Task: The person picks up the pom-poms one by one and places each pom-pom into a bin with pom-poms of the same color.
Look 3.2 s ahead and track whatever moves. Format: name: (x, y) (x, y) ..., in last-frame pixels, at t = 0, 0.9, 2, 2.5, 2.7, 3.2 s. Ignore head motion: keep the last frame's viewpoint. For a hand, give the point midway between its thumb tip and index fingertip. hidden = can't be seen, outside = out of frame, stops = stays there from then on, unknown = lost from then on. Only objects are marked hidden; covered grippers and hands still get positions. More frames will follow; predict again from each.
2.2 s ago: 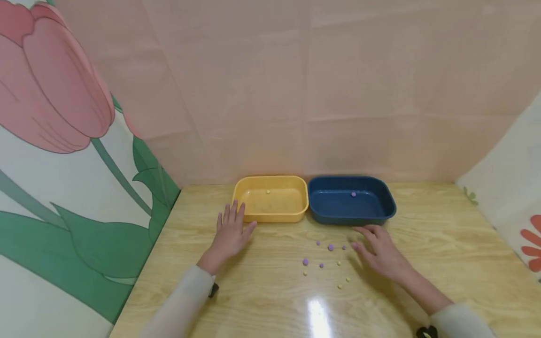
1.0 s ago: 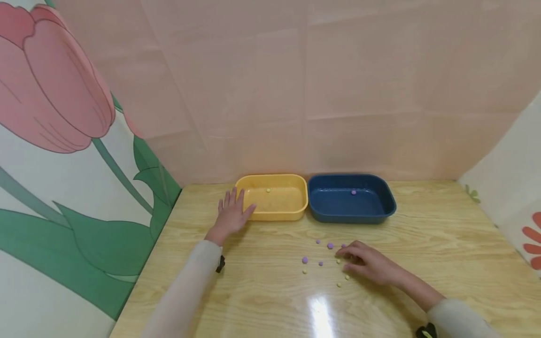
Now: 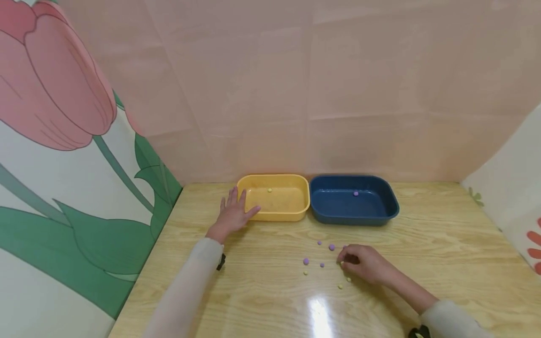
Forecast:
small yellow pom-pom: (341, 263) (320, 230) (288, 199) (285, 194) (285, 193) (286, 190)
right hand: (350, 264) (330, 232) (298, 200) (293, 195) (294, 193) (295, 190)

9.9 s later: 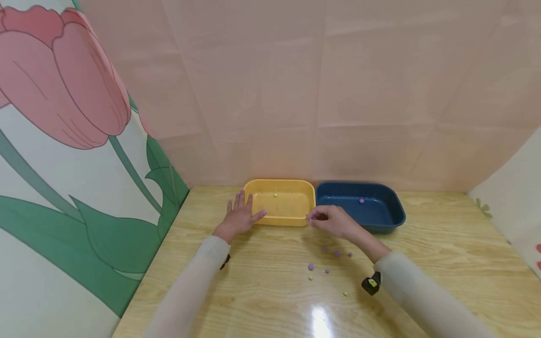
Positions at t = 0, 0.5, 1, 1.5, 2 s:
small yellow pom-pom: (310, 221) (302, 209) (296, 202) (296, 198) hidden
right hand: (319, 222) (310, 210) (304, 202) (305, 198) (309, 195)

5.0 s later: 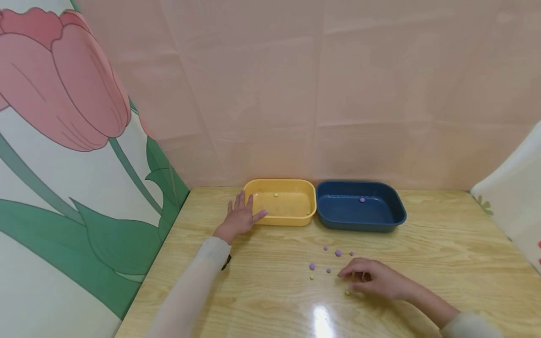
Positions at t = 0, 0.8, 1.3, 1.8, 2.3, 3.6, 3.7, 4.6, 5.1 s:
small yellow pom-pom: (347, 292) (347, 292) (345, 288) (336, 273) (327, 260) (305, 222) (304, 219) (297, 199) (299, 195)
right hand: (355, 283) (355, 295) (354, 291) (347, 276) (337, 261) (315, 224) (313, 221) (306, 200) (308, 195)

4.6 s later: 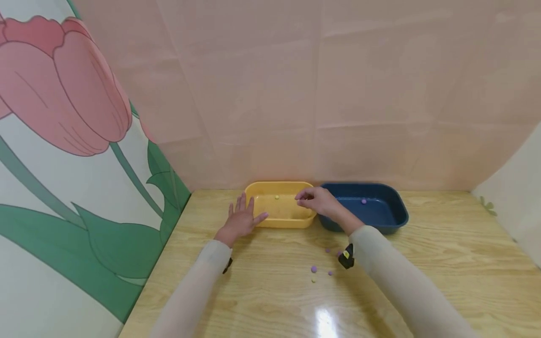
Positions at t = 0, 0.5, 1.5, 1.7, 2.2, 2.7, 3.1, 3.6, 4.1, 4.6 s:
small yellow pom-pom: (314, 280) (314, 280) (314, 280) (314, 280) (314, 280) (314, 280) (314, 280) (314, 282) (311, 274) (309, 258)
right hand: (307, 202) (309, 197) (310, 222) (312, 235) (321, 265) (325, 279) (324, 283) (324, 286) (322, 275) (320, 260)

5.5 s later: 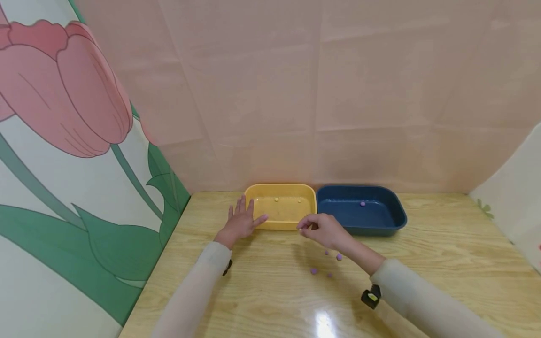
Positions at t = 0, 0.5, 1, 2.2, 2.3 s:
small yellow pom-pom: (300, 231) (299, 217) (297, 210) (298, 198) hidden
right hand: (309, 231) (308, 218) (306, 210) (308, 199) (309, 199)

